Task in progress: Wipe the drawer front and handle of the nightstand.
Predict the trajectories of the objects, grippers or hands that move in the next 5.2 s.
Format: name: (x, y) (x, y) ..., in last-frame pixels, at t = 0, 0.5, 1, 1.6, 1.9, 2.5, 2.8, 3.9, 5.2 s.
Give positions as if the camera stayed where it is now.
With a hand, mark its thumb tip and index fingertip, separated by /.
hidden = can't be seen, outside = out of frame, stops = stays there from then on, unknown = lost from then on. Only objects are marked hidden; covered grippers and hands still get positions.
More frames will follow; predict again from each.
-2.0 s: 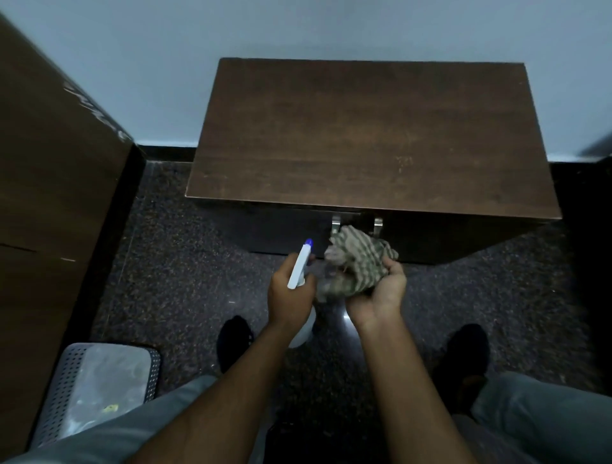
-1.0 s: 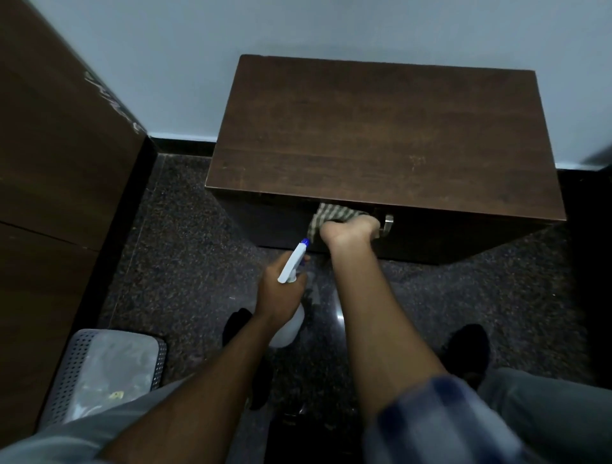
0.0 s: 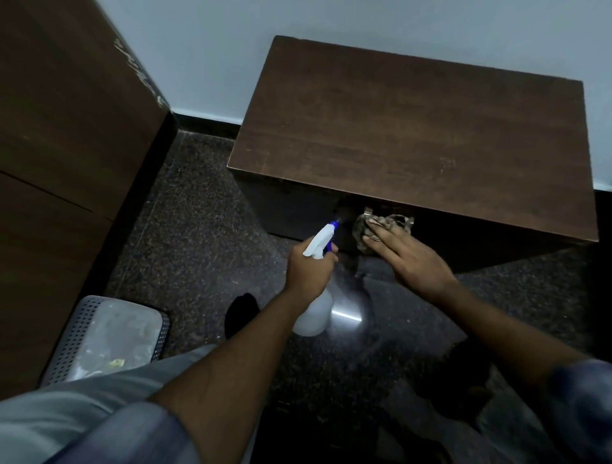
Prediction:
white spray bottle with blue nozzle: (316, 273) (306, 268) (282, 264) (259, 263) (256, 259) (236, 259) (245, 260) (250, 270) (250, 278)
checkered cloth: (378, 228) (345, 211) (320, 207) (315, 205) (311, 208) (310, 215) (247, 192) (280, 221) (261, 229)
left hand: (328, 259)/(334, 257) (316, 250)/(316, 232) (290, 247)/(289, 228) (266, 248)/(268, 230) (266, 239)/(267, 228) (244, 242)/(245, 227) (252, 242)/(250, 224) (256, 251)/(255, 247) (257, 259)/(252, 251)
right hand: (401, 254)/(370, 231) (356, 227)/(342, 215) (337, 221)/(319, 208) (330, 222)/(313, 206) (329, 226)/(323, 209) (326, 229)/(312, 217) (270, 203)/(251, 186) (296, 230)/(285, 216) (276, 241)/(264, 229)

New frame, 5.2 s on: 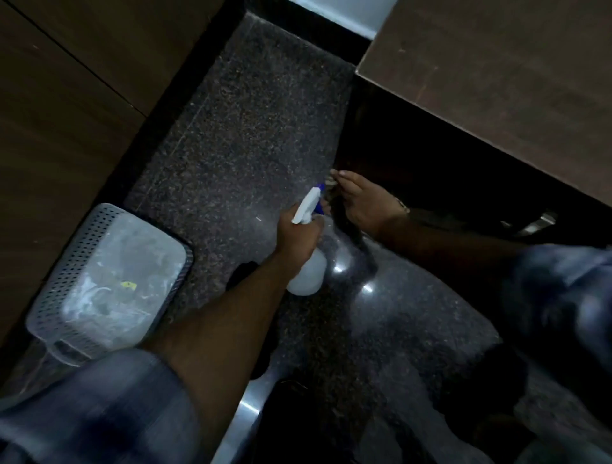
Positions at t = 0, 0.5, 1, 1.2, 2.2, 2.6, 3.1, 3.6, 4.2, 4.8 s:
white spray bottle with blue nozzle: (306, 244) (303, 256) (306, 258) (315, 258) (313, 247) (325, 244) (341, 271) (368, 275) (365, 279) (382, 269)
checkered cloth: (333, 182) (334, 178) (324, 182) (364, 206) (376, 206) (378, 214) (428, 246) (435, 227) (454, 285) (468, 235)
left hand: (319, 222)/(319, 211) (314, 231)/(319, 210) (313, 236)/(322, 225) (322, 237)/(327, 222) (323, 222)/(324, 215) (336, 216)/(333, 204) (354, 245)/(359, 221) (388, 250)/(394, 224) (391, 257)/(388, 234) (408, 250)/(412, 224)
right hand: (349, 205)/(336, 184) (352, 206)/(339, 185) (344, 209)/(332, 192) (386, 224)/(375, 209) (398, 224)/(388, 206) (397, 239)/(389, 227) (446, 262)/(431, 246) (468, 249)/(456, 229) (471, 281)/(464, 268) (523, 251)/(491, 226)

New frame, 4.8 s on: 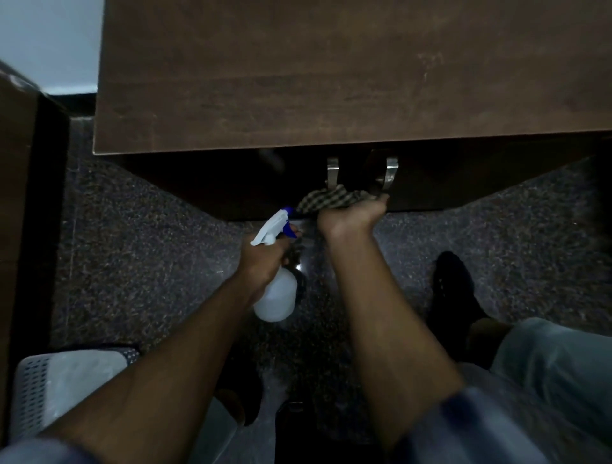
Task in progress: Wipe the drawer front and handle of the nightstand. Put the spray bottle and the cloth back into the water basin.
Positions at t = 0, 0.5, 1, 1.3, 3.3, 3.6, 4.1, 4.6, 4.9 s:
white spray bottle with blue nozzle: (275, 270) (288, 275) (308, 262) (319, 265) (249, 300) (233, 263) (185, 120) (21, 65) outside
checkered cloth: (333, 199) (373, 207) (355, 215) (413, 207) (327, 153) (468, 45) outside outside outside
left hand: (285, 243)/(280, 219) (301, 251)/(306, 223) (323, 240)/(323, 214) (333, 245)/(337, 218) (254, 267)/(251, 225) (237, 211)/(248, 165) (202, 30)/outside outside outside
right hand: (372, 188)/(347, 181) (424, 193)/(384, 180) (405, 193)/(362, 195) (467, 196)/(423, 179) (352, 137)/(338, 127) outside (356, 21)/outside (83, 32)/outside outside

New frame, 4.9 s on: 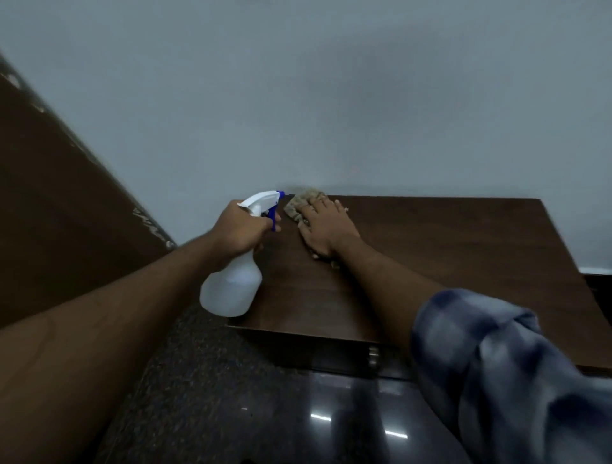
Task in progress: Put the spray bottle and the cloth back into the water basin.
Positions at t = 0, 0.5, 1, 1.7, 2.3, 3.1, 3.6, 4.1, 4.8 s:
white spray bottle with blue nozzle: (240, 260) (328, 266) (274, 339) (144, 371) hidden hidden hidden outside outside
checkered cloth: (306, 204) (526, 219) (461, 271) (243, 310) outside hidden hidden outside outside
left hand: (263, 230)/(279, 219) (355, 228)/(368, 216) (303, 292)/(316, 284) (154, 323)/(166, 302) unknown
right hand: (301, 222)/(300, 204) (508, 232)/(524, 219) (422, 291)/(449, 272) (252, 280)/(243, 284) unknown

